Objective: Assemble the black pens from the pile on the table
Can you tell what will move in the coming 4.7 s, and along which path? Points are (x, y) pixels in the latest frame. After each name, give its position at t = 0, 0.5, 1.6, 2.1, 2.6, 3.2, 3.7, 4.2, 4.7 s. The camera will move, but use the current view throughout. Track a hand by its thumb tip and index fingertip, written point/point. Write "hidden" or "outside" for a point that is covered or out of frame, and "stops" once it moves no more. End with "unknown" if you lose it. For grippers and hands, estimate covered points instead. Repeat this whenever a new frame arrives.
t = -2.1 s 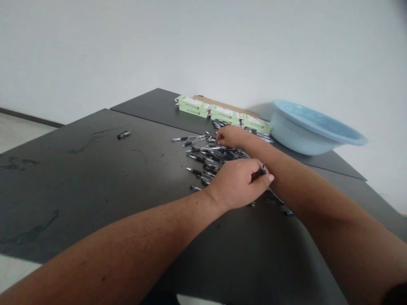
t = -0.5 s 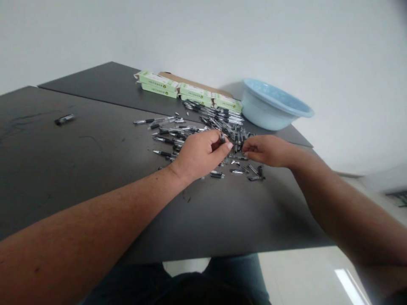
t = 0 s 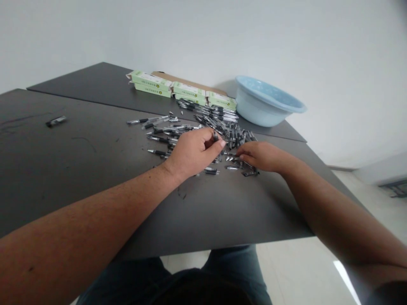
right hand: (242, 157)/(237, 157) (212, 120)/(207, 121) (178, 122)/(174, 123) (181, 122)/(176, 123) (183, 118)/(180, 118) (242, 157)/(238, 157) (236, 156)/(231, 156) (192, 116)/(190, 115) (183, 114)/(182, 115)

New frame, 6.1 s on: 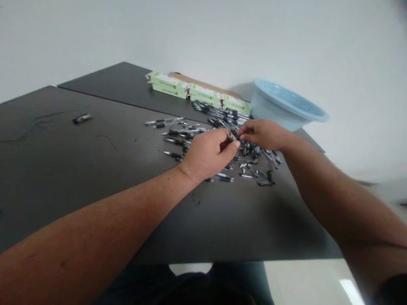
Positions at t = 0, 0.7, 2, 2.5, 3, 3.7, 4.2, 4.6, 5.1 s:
small silver pen tip: hidden hidden hidden hidden hidden hidden (182, 122) (187, 119) (257, 145)
right hand: (240, 138)/(238, 137) (257, 156)/(251, 157) (195, 118)/(193, 119) (237, 142)/(237, 143) (241, 167)/(238, 166) (189, 124)/(187, 124) (187, 123)/(182, 124) (194, 122)/(189, 122) (256, 147)/(256, 144)

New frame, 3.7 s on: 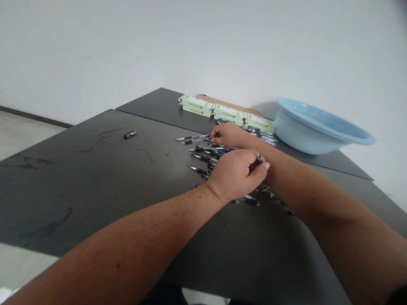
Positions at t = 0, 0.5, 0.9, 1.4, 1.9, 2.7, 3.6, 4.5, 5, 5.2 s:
black gel pen with clear barrel: (260, 159) (261, 161) (261, 162) (262, 160) (270, 176) (269, 179) (269, 174) (279, 176) (279, 178) (280, 180)
small silver pen tip: hidden (208, 138) (213, 135) (288, 167) (283, 184) (280, 186) hidden (261, 172) (261, 174) (262, 177)
left hand: (267, 165)/(263, 170) (268, 166)/(262, 173) (268, 167)/(262, 172) (269, 165)/(265, 167) (284, 184)/(278, 179) (281, 188)/(278, 185) (263, 155)/(259, 159) (257, 172)/(254, 173) (257, 175)/(255, 175) (258, 177)/(257, 177)
right hand: (215, 140)/(212, 140) (212, 139)/(208, 139) (219, 138)/(214, 138) (287, 169)/(287, 166) (291, 192)/(282, 189) (282, 188)/(281, 185) (277, 190)/(271, 180) (297, 183)/(289, 178) (296, 185)/(288, 179) (293, 186)/(286, 181)

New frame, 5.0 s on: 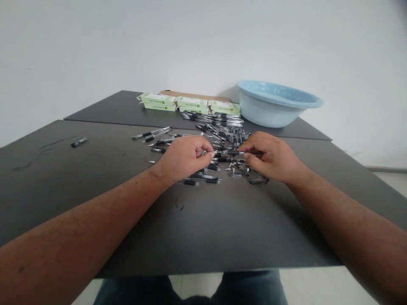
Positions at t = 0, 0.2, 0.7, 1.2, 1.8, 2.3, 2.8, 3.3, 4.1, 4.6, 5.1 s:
left hand: (210, 155)/(209, 155) (211, 157)/(212, 158) (214, 157)/(214, 158) (216, 157)/(215, 158) stops
right hand: (247, 156)/(239, 153) (245, 158)/(237, 155) (242, 158)/(233, 156) (244, 160)/(242, 157) (241, 159)/(239, 161) (239, 163)/(239, 161) (239, 161)/(238, 163) (237, 164)/(237, 165) (238, 161)/(235, 160) stops

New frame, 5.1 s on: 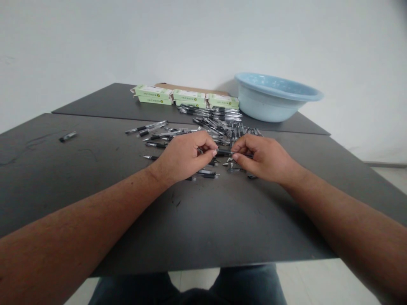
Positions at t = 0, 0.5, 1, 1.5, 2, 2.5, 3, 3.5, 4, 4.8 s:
black gel pen with clear barrel: (227, 152) (227, 153) (227, 154) (264, 153) (250, 166) (243, 158) (238, 154) (234, 147) (229, 151) (228, 152)
clear pen cap with black clip: (252, 176) (252, 176) (252, 176) (252, 176) (254, 177) (243, 170) (227, 161) (214, 143) (221, 150) (222, 151)
small silver pen tip: (217, 152) (217, 152) (218, 153) (249, 152) (239, 154) (229, 156) (226, 148) hidden hidden hidden
left hand: (213, 152)/(214, 151) (213, 152)/(214, 151) (214, 153)/(215, 153) (211, 150)/(214, 138) (210, 151)/(214, 143) (218, 163)/(228, 156) (221, 161)/(226, 158) (214, 148)/(210, 142) (219, 153)/(215, 147) (218, 153)/(217, 149)
right hand: (235, 157)/(233, 154) (234, 156)/(232, 156) (232, 158)/(231, 158) (266, 168)/(264, 166) (261, 179)/(259, 178) (243, 169)/(242, 168) (230, 165)/(231, 164) (240, 151)/(237, 158) (237, 155)/(231, 158) (235, 156)/(229, 157)

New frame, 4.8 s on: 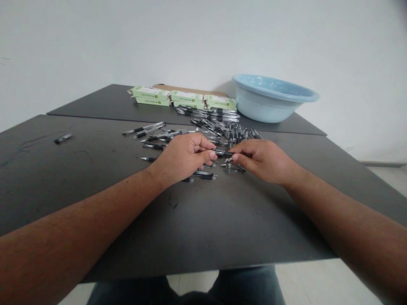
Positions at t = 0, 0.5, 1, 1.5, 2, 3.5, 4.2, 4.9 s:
clear pen cap with black clip: (218, 152) (215, 155) (210, 149) (208, 150) stops
right hand: (233, 157)/(226, 158) (232, 162)/(225, 155) (234, 153)/(232, 147) (234, 154)/(234, 155) stops

